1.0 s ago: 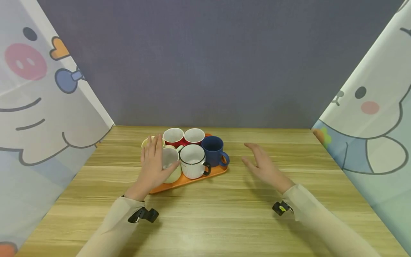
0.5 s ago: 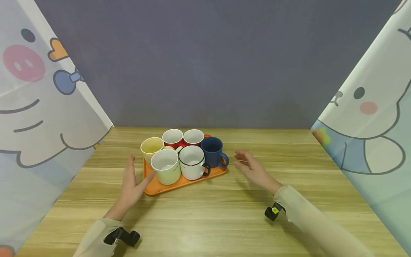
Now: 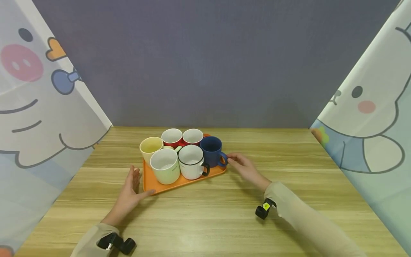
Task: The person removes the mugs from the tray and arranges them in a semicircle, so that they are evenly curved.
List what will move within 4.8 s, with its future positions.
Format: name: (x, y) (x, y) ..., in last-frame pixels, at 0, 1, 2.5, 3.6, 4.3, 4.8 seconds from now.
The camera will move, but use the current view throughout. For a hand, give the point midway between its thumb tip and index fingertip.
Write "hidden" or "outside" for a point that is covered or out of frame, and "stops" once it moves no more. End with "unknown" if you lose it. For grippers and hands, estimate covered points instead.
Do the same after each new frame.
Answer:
dark blue mug: (211, 151) (211, 150) (220, 144) (239, 149) (243, 154) (244, 155)
right hand: (228, 160) (220, 158) (233, 151) (252, 157) (257, 162) (259, 163)

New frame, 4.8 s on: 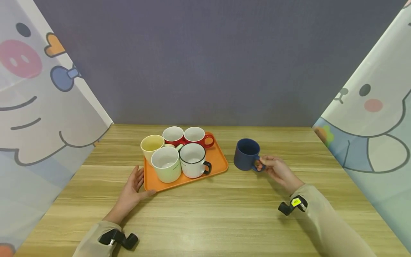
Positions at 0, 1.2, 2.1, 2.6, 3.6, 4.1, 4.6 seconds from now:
right hand: (261, 162) (270, 151) (252, 149) (233, 157) (208, 164) (202, 167) (201, 168)

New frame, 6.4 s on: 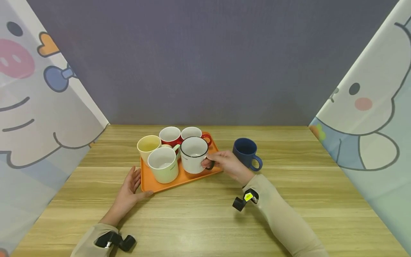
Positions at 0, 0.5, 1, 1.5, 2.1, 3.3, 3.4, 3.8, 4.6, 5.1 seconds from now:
white mug with black rim: (194, 155) (201, 147) (212, 138) (229, 129) (245, 122) (264, 128) (264, 130) (261, 137) (259, 143) (259, 143)
right hand: (204, 162) (211, 154) (225, 145) (242, 136) (259, 129) (273, 134) (272, 136) (269, 143) (265, 149) (265, 150)

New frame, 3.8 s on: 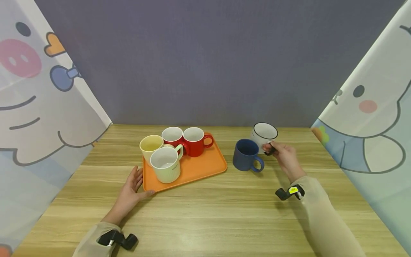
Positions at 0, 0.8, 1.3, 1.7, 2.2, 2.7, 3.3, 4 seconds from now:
right hand: (271, 144) (267, 150) (266, 151) (266, 151) (274, 150) (282, 145) (266, 143) (231, 144)

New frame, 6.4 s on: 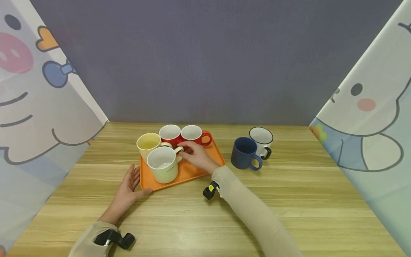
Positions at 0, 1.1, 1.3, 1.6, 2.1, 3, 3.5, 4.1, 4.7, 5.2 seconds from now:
pale green mug: (162, 165) (162, 166) (162, 166) (163, 167) (163, 166) (170, 162) (181, 154) (200, 140) (217, 129) (233, 123)
right hand: (176, 151) (180, 163) (179, 163) (179, 165) (179, 165) (188, 160) (200, 152) (220, 140) (238, 130) (255, 125)

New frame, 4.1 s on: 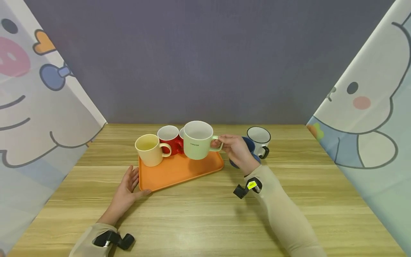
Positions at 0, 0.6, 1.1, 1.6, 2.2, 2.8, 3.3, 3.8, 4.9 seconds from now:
pale green mug: (198, 140) (214, 129) (231, 123) (246, 118) (261, 114) (275, 115) (282, 118) (281, 126) (279, 139)
right hand: (217, 140) (235, 129) (252, 124) (268, 120) (284, 117) (296, 118) (304, 122) (302, 129) (296, 143)

